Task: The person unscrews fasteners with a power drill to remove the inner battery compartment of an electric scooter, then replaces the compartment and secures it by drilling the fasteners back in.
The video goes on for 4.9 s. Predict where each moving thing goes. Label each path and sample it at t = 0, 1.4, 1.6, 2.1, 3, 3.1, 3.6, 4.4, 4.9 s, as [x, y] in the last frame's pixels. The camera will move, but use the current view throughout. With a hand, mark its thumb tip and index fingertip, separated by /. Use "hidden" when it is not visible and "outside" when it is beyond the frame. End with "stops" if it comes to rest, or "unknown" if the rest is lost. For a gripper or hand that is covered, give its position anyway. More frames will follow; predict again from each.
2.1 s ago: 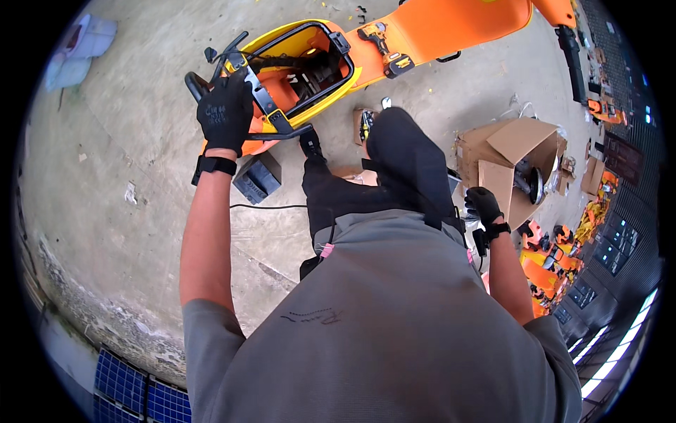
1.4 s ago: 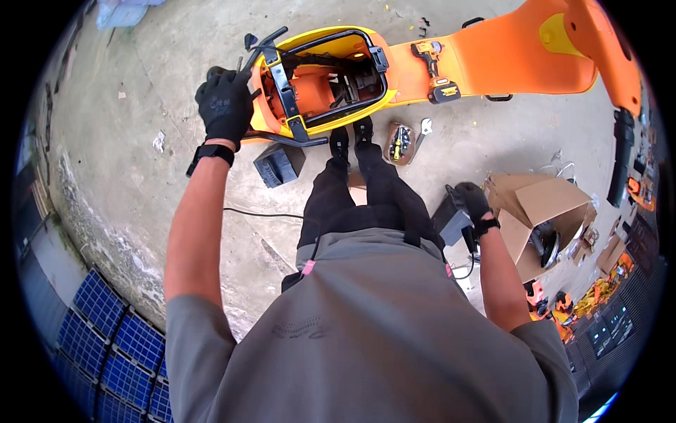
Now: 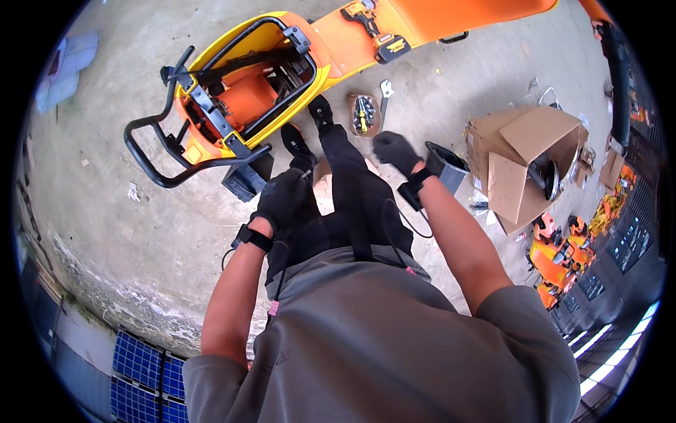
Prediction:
yellow and black cordless impact drill: [374, 29] [378, 27] [379, 31] [403, 70] [377, 157] [379, 166] [402, 180] [422, 165] [403, 181]
metal socket bit: [306, 173] [279, 81] [280, 81] [279, 98] [276, 166] [278, 164] [281, 174] [293, 199] [303, 216]
left hand: [304, 182]/[302, 178] [284, 93]/[276, 87] [282, 92]/[274, 88] [305, 90]/[295, 79] [266, 180]/[272, 157] [264, 181]/[272, 161] [261, 175]/[277, 168] [314, 206]/[324, 178] [324, 215]/[323, 199]
right hand: [375, 147]/[373, 147] [369, 29]/[386, 18] [373, 31]/[378, 29] [402, 75]/[404, 70] [393, 177]/[377, 133] [391, 180]/[375, 137] [403, 185]/[384, 154] [415, 170]/[395, 159] [394, 184]/[363, 159]

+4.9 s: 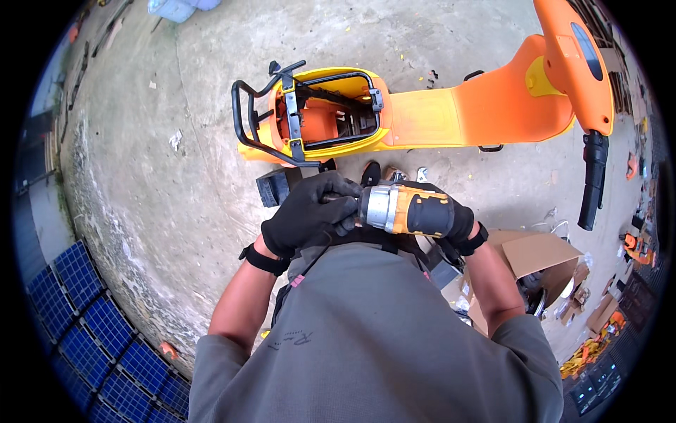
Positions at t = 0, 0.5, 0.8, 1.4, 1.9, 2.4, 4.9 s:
yellow and black cordless impact drill: [407, 213] [401, 204] [402, 201] [373, 214] [362, 214] [394, 186] [329, 140]
metal socket bit: [336, 198] [323, 157] [313, 126] [229, 196] [233, 186] [290, 129] hidden
left hand: [350, 203]/[353, 195] [331, 167]/[343, 156] [134, 94]/[207, 50] [172, 61]/[237, 17] [310, 30]/[311, 17] [249, 98]/[294, 93] [307, 145]/[319, 142]
right hand: [399, 222]/[385, 195] [383, 212]/[369, 186] [375, 210]/[364, 180] [348, 231]/[345, 191] [343, 237]/[341, 200] [365, 216]/[361, 175] [321, 155]/[322, 147]

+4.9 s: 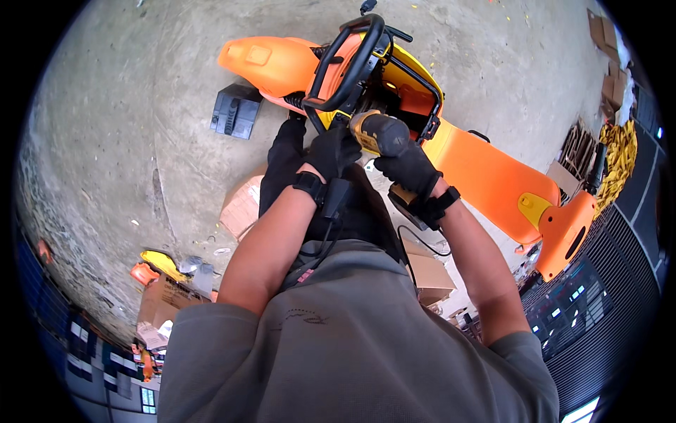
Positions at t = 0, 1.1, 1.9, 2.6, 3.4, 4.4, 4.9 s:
yellow and black cordless impact drill: [391, 151] [398, 146] [400, 151] [399, 155] [394, 138] [394, 141] [397, 135]
left hand: [345, 121]/[356, 124] [327, 110]/[315, 104] [328, 108]/[315, 107] [326, 115]/[318, 115] [329, 116]/[323, 116] stops
right hand: [374, 160]/[374, 147] [383, 158]/[383, 147] [387, 162]/[386, 152] [387, 166]/[388, 156] [379, 150]/[380, 143] [384, 154]/[383, 143] [390, 146]/[381, 120]

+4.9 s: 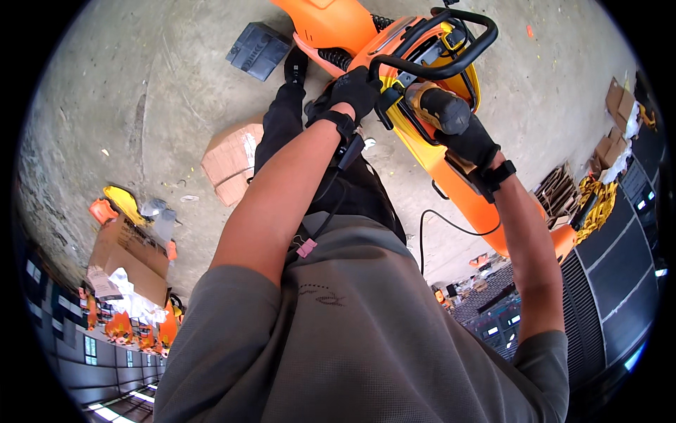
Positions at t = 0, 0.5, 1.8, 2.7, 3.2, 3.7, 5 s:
yellow and black cordless impact drill: [444, 125] [441, 136] [442, 137] [441, 135] [440, 137] [438, 149] [486, 92]
left hand: [379, 83]/[369, 84] [378, 83]/[370, 85] [412, 103]/[410, 97] [395, 84]/[415, 93] [411, 97]/[417, 98] [412, 97]/[416, 109] [463, 71]/[459, 65]
right hand: [434, 133]/[433, 106] [428, 139]/[428, 131] [429, 140]/[429, 130] [431, 143]/[430, 132] [428, 144]/[428, 125] [428, 155]/[423, 133] [475, 93]/[472, 80]

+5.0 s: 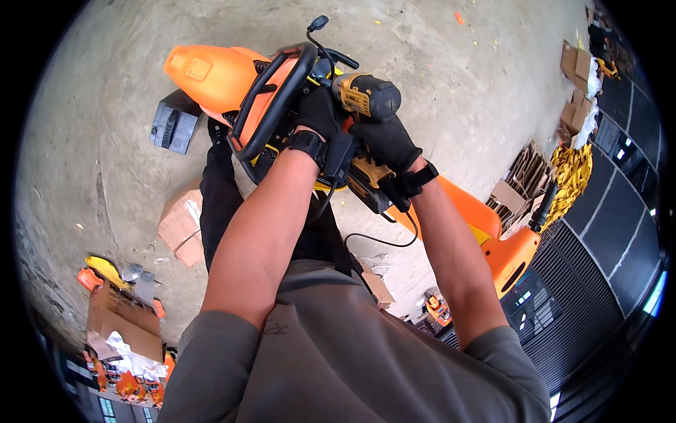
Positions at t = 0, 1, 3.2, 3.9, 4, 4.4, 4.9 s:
yellow and black cordless impact drill: [367, 122] [362, 111] [369, 118] [371, 125] [371, 128] [368, 120] [365, 101]
left hand: [346, 102]/[343, 94] [262, 83]/[264, 75] [322, 123]/[331, 126] [347, 104]/[346, 91] [346, 105]/[344, 88] [340, 96]/[339, 81] [338, 121]/[340, 118]
right hand: [352, 128]/[348, 113] [345, 119]/[344, 118] [355, 127]/[353, 115] [359, 135]/[356, 122] [358, 135]/[355, 121] [355, 128]/[352, 119] [352, 108]/[348, 105]

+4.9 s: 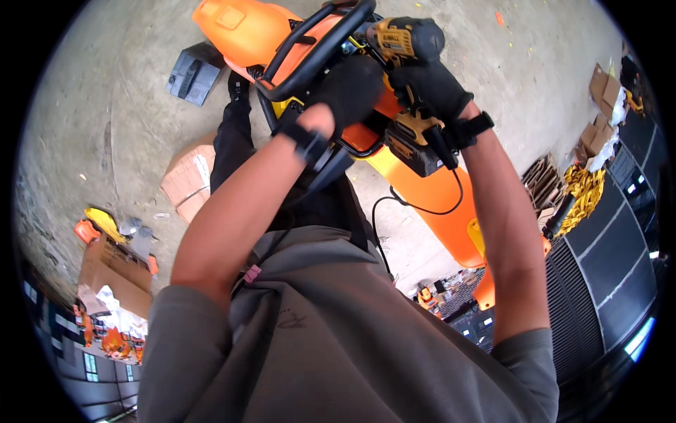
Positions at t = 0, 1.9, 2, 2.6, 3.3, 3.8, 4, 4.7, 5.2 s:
yellow and black cordless impact drill: [408, 70] [407, 75] [407, 77] [406, 83] [408, 87] [405, 81] [406, 98] [378, 164] [363, 187]
metal socket bit: [352, 44] hidden hidden hidden hidden hidden hidden [372, 97] [368, 120]
left hand: [376, 86]/[378, 82] [306, 44]/[303, 39] [298, 58]/[296, 45] [353, 54]/[351, 39] [356, 41]/[357, 32] [370, 52]/[366, 39] [363, 55]/[355, 43] [385, 105]/[379, 89] [394, 162]/[377, 108]
right hand: [393, 74]/[388, 71] [396, 80]/[395, 83] [394, 82]/[393, 83] [392, 90]/[390, 79] [398, 97]/[390, 79] [392, 96]/[387, 77] [387, 102]/[383, 77] [371, 180]/[382, 151] [356, 189]/[364, 165]

